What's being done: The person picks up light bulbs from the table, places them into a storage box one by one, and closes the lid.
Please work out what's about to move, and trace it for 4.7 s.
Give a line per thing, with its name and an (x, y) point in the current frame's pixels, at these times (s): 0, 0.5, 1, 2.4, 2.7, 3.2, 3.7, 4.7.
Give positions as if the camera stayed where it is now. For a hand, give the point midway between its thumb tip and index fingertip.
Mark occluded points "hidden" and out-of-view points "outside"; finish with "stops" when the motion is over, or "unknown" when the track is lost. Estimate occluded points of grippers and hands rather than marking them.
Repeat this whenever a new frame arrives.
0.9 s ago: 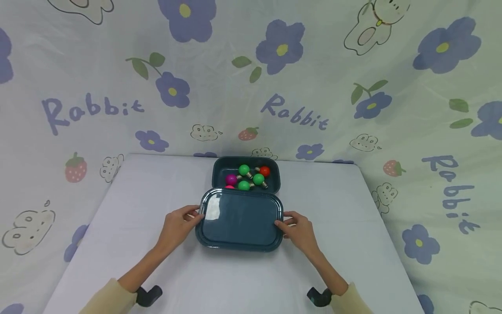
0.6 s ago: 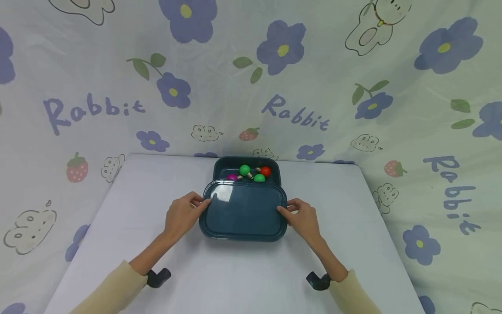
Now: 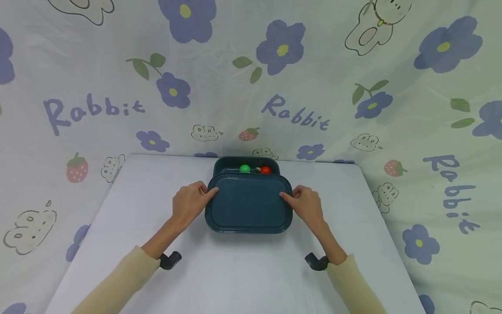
dark teal box lid: (249, 203) (251, 196) (254, 184) (254, 170) (254, 169) stops
left hand: (203, 194) (207, 181) (208, 174) (207, 164) (207, 164) (207, 163) (204, 165) (207, 172)
right hand: (279, 198) (281, 186) (285, 179) (287, 170) (287, 169) (285, 169) (282, 169) (277, 174)

